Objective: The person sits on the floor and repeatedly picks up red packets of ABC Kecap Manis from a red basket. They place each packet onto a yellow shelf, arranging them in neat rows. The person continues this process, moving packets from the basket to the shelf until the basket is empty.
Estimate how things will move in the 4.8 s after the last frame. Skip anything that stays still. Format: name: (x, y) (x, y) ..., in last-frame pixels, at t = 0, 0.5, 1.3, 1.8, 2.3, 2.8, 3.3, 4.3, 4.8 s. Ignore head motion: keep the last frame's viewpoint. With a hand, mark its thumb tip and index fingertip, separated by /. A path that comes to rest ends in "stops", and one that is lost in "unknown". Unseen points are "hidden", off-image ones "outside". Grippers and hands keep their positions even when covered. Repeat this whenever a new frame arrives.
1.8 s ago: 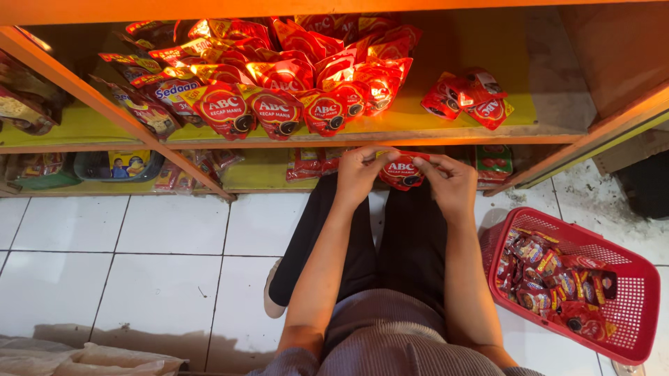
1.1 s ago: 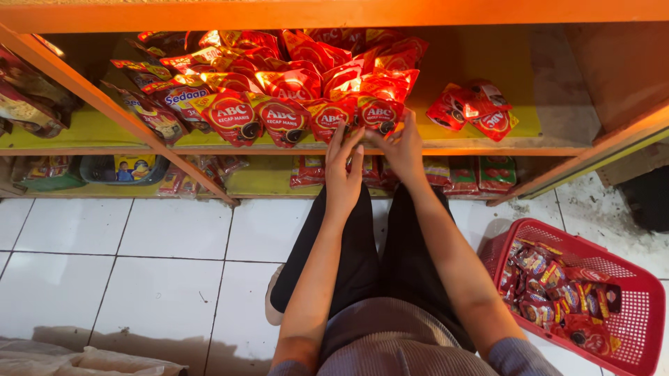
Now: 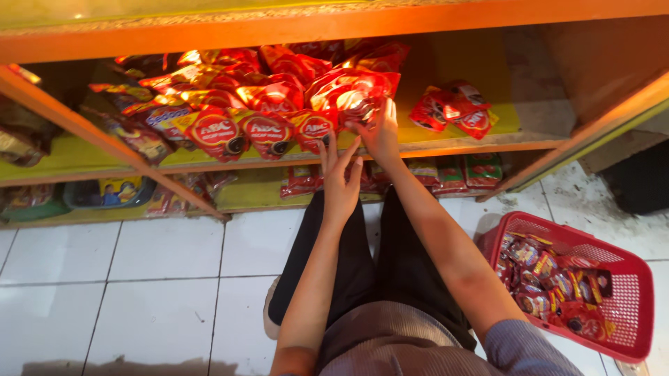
red ABC soy sauce packet: (431, 111) (431, 114) (399, 143) (397, 163) (381, 151) (362, 124) (351, 117) (347, 122) (347, 122)
red ABC soy sauce packet: (463, 100) (463, 100) (463, 100) (463, 100) (463, 100) (463, 100) (463, 100) (463, 100) (456, 132)
left hand: (361, 160)/(359, 140) (384, 168)/(386, 147) (370, 152)/(386, 145) (388, 152)/(389, 146) (361, 141)/(358, 134) (355, 160)/(342, 138) (353, 159)/(339, 140) (407, 169)/(409, 140) (409, 175)/(407, 146)
right hand: (347, 122)/(376, 97) (424, 134)/(427, 122) (421, 162)/(417, 155) (406, 154)/(406, 149) (394, 136)/(394, 135) (353, 137)/(378, 121) (342, 133)/(366, 115) (427, 134)/(442, 108) (438, 159)/(437, 141)

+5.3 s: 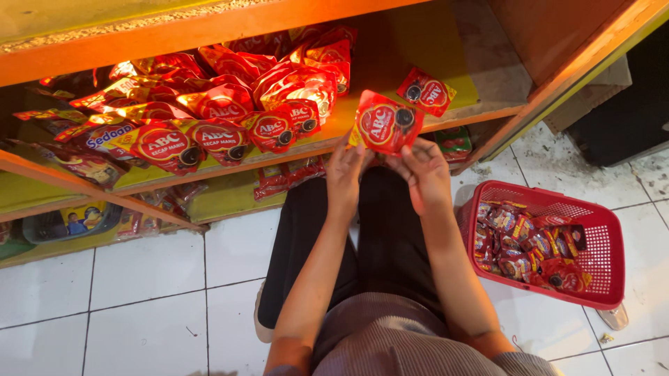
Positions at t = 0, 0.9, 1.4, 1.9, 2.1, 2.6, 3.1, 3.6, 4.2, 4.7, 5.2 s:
red ABC soy sauce packet: (386, 123) (373, 163) (362, 144) (334, 103) (332, 112) stops
red ABC soy sauce packet: (426, 92) (426, 92) (426, 92) (426, 92) (426, 92) (426, 92) (426, 92) (433, 127) (374, 147) (377, 148) (363, 157)
left hand: (360, 148)/(359, 128) (366, 146)/(364, 138) (340, 137)/(337, 128) (341, 146)/(326, 119) (339, 150)/(330, 127) (345, 146)/(340, 124) (403, 146)/(402, 113) (381, 151)/(377, 128) (371, 151)/(357, 138) (363, 135)/(370, 133) (357, 146)/(354, 136)
right hand: (407, 150)/(413, 140) (382, 150)/(389, 159) (384, 125)/(381, 128) (341, 96)/(348, 97) (332, 123)/(346, 105) (356, 134)/(365, 115) (436, 147)/(436, 111) (447, 125)/(444, 124) (407, 134)/(404, 114) (393, 138)/(389, 136) (374, 147)/(372, 151)

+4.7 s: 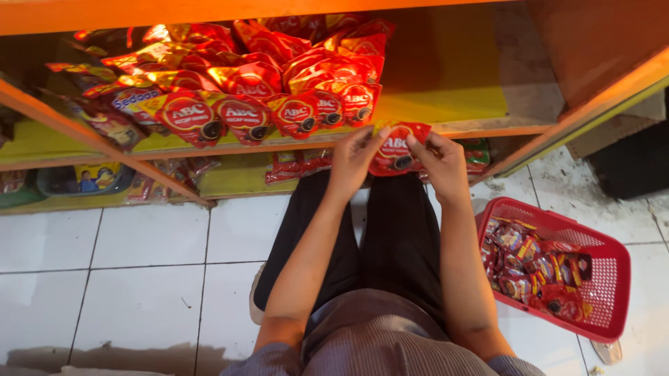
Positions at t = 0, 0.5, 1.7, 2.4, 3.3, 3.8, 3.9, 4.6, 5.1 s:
red ABC soy sauce packet: (396, 147) (381, 154) (363, 104) (358, 101) hidden hidden hidden hidden hidden
red plastic basket: (553, 268) (553, 268) (553, 268) (553, 268) (563, 240) (523, 263) (520, 263) (525, 262) (526, 263)
bunch of red ABC soy sauce packets: (562, 302) (562, 302) (562, 302) (562, 302) (562, 302) (562, 302) (562, 302) (562, 302) (554, 283)
left hand: (383, 133)/(390, 132) (375, 143)/(373, 133) (332, 129)/(328, 113) (354, 142)/(343, 116) (474, 220)/(493, 190) (465, 265)/(491, 252) (469, 266)/(492, 249) (473, 267)/(481, 241) (471, 267)/(478, 248)
right hand: (412, 140)/(409, 137) (392, 146)/(389, 150) (346, 120)/(364, 106) (349, 124)/(386, 84) (489, 217)/(514, 201) (456, 285)/(488, 263) (461, 286)/(488, 265) (495, 294)/(504, 303) (526, 295)/(536, 293)

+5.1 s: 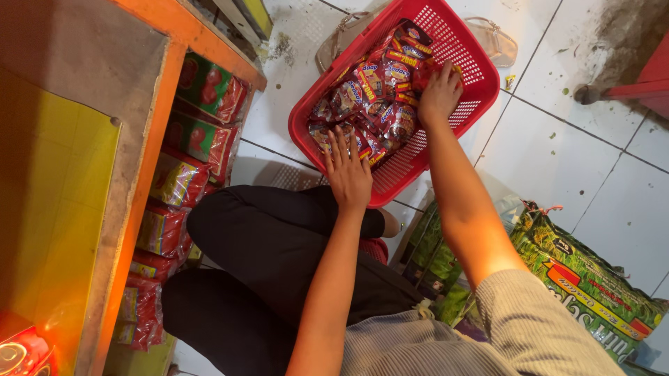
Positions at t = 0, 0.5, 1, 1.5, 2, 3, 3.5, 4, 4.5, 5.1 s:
bunch of red ABC soy sauce packets: (434, 75) (434, 77) (435, 76) (436, 82) (436, 78) (418, 79) (420, 76) (422, 75) (420, 71) (398, 61)
left hand: (365, 154)/(350, 131) (364, 157)/(353, 138) (363, 158)/(356, 143) (362, 159)/(356, 144) (363, 158)/(358, 143) (366, 155)/(361, 140) (367, 155)/(363, 140) (368, 154)/(363, 141) (367, 154)/(364, 140) (365, 155)/(357, 132)
right hand: (431, 84)/(437, 70) (426, 98)/(435, 66) (438, 96)/(461, 66) (438, 102)/(457, 79) (448, 87)/(452, 79) (438, 74)/(441, 62) (440, 82)/(445, 61) (436, 81)/(452, 60) (439, 73)/(443, 65) (407, 48)/(401, 20)

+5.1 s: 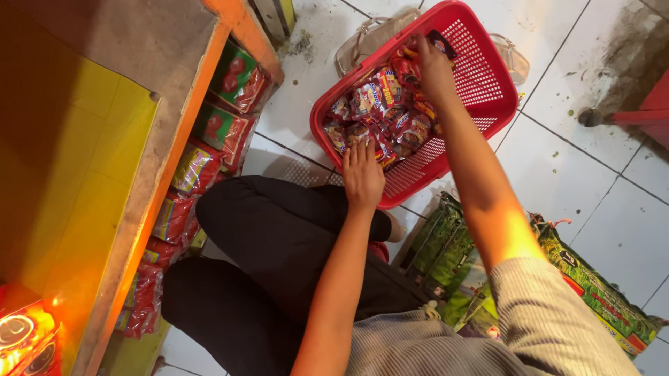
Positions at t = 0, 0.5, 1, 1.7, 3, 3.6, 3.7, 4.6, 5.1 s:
red plastic basket: (414, 104) (413, 106) (410, 103) (430, 129) stops
red ABC soy sauce packet: hidden hidden hidden (165, 298) hidden hidden hidden hidden outside
bunch of red ABC soy sauce packets: (414, 71) (412, 68) (373, 124) (254, 152) outside stops
left hand: (376, 162)/(369, 138) (376, 165)/(368, 140) (372, 164)/(359, 127) (214, 233)/(139, 212) outside outside outside outside outside
right hand: (422, 60)/(418, 33) (421, 59)/(416, 40) (385, 131)/(386, 124) (274, 126)/(278, 118) outside outside outside (114, 372)/(105, 356) (59, 287)/(74, 270)

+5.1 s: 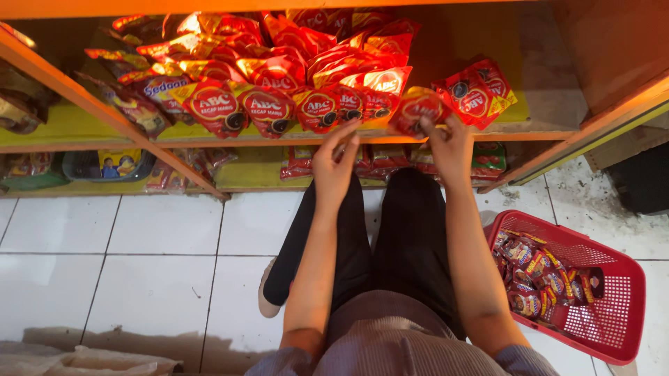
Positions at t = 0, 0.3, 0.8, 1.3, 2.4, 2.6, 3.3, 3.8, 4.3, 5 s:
red ABC soy sauce packet: (419, 112) (413, 118) (416, 96) (412, 86) (412, 86) (412, 86) (412, 86) (412, 86) (412, 86) hidden
red ABC soy sauce packet: (474, 102) (474, 102) (474, 102) (466, 93) (410, 153) (420, 148) (408, 107) (398, 107) (398, 107) hidden
red ABC soy sauce packet: hidden hidden hidden hidden (454, 95) (454, 95) (454, 95) (447, 106) (455, 136) (412, 110)
left hand: (355, 139)/(357, 124) (345, 143)/(345, 128) (379, 151)/(380, 132) (388, 158)/(392, 141) (403, 159)/(398, 141) (403, 155)/(401, 137) (392, 160)/(394, 145) (396, 161)/(400, 147) (430, 154)/(419, 113) (393, 132)/(412, 132)
right hand: (423, 119)/(424, 122) (421, 122)/(424, 122) (424, 100)/(424, 99) (438, 110)/(457, 90) (427, 153)/(431, 128) (431, 138)/(427, 136) (402, 116)/(438, 94) (425, 127)/(439, 103) (462, 142)/(455, 128) (435, 157)/(439, 134)

